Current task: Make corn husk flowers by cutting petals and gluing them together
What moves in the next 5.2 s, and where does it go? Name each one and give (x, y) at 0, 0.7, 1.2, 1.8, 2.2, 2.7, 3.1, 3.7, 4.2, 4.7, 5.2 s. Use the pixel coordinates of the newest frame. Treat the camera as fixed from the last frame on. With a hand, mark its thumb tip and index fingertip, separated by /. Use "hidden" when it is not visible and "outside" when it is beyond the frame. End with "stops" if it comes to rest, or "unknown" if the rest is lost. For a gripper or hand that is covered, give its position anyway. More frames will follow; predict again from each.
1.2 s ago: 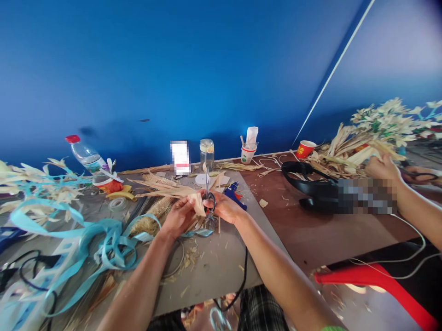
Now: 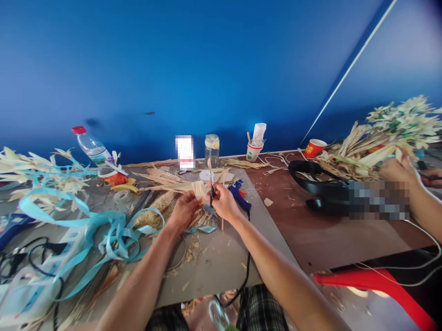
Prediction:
black-handled scissors: (211, 188) (204, 201) (201, 205) (203, 202) (203, 200) (202, 202) (201, 201) (201, 203) (227, 184) (205, 203) (202, 205)
pale corn husk piece: (199, 189) (182, 183) (185, 185) (184, 184) (181, 184) (181, 184) (181, 184) (181, 184) (187, 186) stops
left hand: (203, 198)/(202, 197) (185, 190)/(181, 191) (187, 190)/(183, 190) (186, 190)/(183, 189) (183, 191)/(187, 187) (184, 190)/(183, 194) (183, 190)/(186, 188) (184, 189)/(182, 193) (190, 192)/(188, 193) (187, 191)/(184, 190) (189, 191)/(185, 193)
right hand: (206, 198)/(205, 186) (199, 208)/(199, 203) (196, 212)/(198, 208) (198, 209)/(200, 205) (199, 206)/(200, 206) (197, 207)/(195, 205) (197, 208)/(197, 206) (196, 210)/(195, 205) (221, 181)/(220, 177) (200, 207)/(198, 197) (196, 212)/(196, 200)

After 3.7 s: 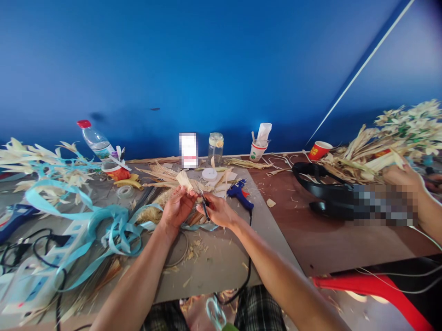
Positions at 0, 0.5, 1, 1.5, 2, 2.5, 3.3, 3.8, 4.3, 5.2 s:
black-handled scissors: (203, 200) (230, 183) (208, 201) (205, 203) stops
right hand: (198, 207)/(197, 203) (224, 179)/(224, 175) (202, 204)/(201, 195) (199, 210)/(198, 197) (198, 210)/(198, 201) (198, 210)/(203, 208) (199, 212)/(200, 205) (199, 211)/(202, 209) stops

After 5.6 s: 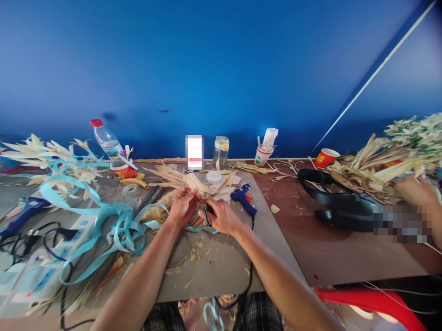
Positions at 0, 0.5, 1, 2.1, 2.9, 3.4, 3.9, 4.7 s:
black-handled scissors: (206, 208) (205, 207) (205, 206) (208, 203) (208, 202) (208, 201) (217, 196) (231, 187)
pale corn husk piece: (194, 185) (192, 183) (192, 182) (198, 184) (197, 184) (197, 185) (209, 200) (204, 203)
left hand: (196, 190)/(194, 190) (195, 189)/(191, 188) (195, 190)/(192, 190) (202, 193)/(199, 192) (202, 194)/(200, 193) (202, 194)/(200, 193) (208, 196)/(208, 207) (208, 201)/(206, 201)

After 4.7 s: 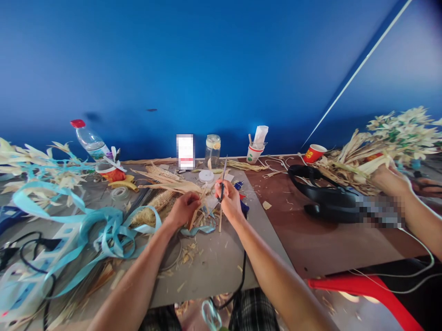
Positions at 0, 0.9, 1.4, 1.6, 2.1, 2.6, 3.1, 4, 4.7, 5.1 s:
black-handled scissors: (222, 187) (215, 189) (216, 189) (215, 189) (227, 184) (207, 196) (219, 188) (215, 191) (211, 192) (209, 197)
pale corn husk piece: (196, 204) (205, 195) (204, 197) (202, 196) (205, 188) (195, 191) (203, 194) (202, 195) (200, 197) (191, 189)
left hand: (200, 202)/(198, 202) (202, 199)/(203, 199) (202, 199)/(199, 203) (198, 196)/(194, 199) (192, 192)/(189, 197) (196, 195)/(197, 197) (202, 197)/(202, 204) (196, 194)/(193, 196) (194, 195)/(192, 196) (188, 189)/(185, 192)
right hand: (216, 184)/(215, 185) (206, 194)/(210, 184) (208, 195)/(211, 185) (208, 195)/(211, 185) (219, 186)/(224, 179) (200, 202)/(203, 192) (211, 189)/(214, 182) (208, 194)/(210, 185) (206, 197)/(207, 187) (202, 203)/(203, 191)

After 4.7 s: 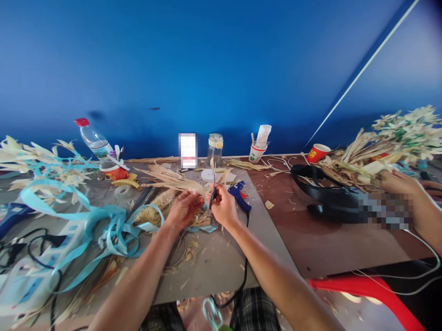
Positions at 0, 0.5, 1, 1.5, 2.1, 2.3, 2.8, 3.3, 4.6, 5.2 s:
black-handled scissors: (213, 191) (212, 196) (205, 203) (204, 204) (204, 205) (205, 205) (205, 205) (207, 203) (210, 210) (211, 210)
pale corn husk piece: (203, 196) (194, 188) (188, 187) (189, 187) (188, 187) (188, 186) (187, 187) (185, 185) (183, 187) (185, 189)
left hand: (197, 194)/(194, 195) (191, 187)/(188, 190) (184, 185)/(181, 189) (186, 185)/(182, 190) (186, 186)/(183, 190) (186, 185)/(182, 189) (185, 185)/(182, 189) (184, 185)/(183, 188) (183, 185)/(179, 189) (185, 186)/(181, 192)
right hand: (209, 196)/(209, 186) (204, 202)/(205, 190) (199, 209)/(201, 202) (199, 211)/(202, 207) (199, 210)/(204, 209) (199, 210)/(205, 209) (199, 211)/(205, 209) (201, 209)/(204, 208) (200, 218)/(204, 216) (203, 220)/(207, 217)

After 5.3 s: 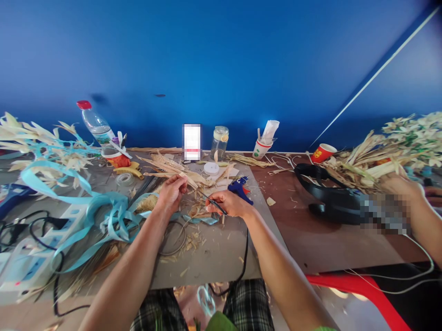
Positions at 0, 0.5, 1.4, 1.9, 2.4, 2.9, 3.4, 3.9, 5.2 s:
right hand: (206, 212)/(210, 210) (206, 212)/(211, 212) (205, 206)/(207, 202) (202, 208)/(206, 206) (201, 208)/(207, 208) (199, 208)/(208, 207) (199, 208)/(206, 206) stops

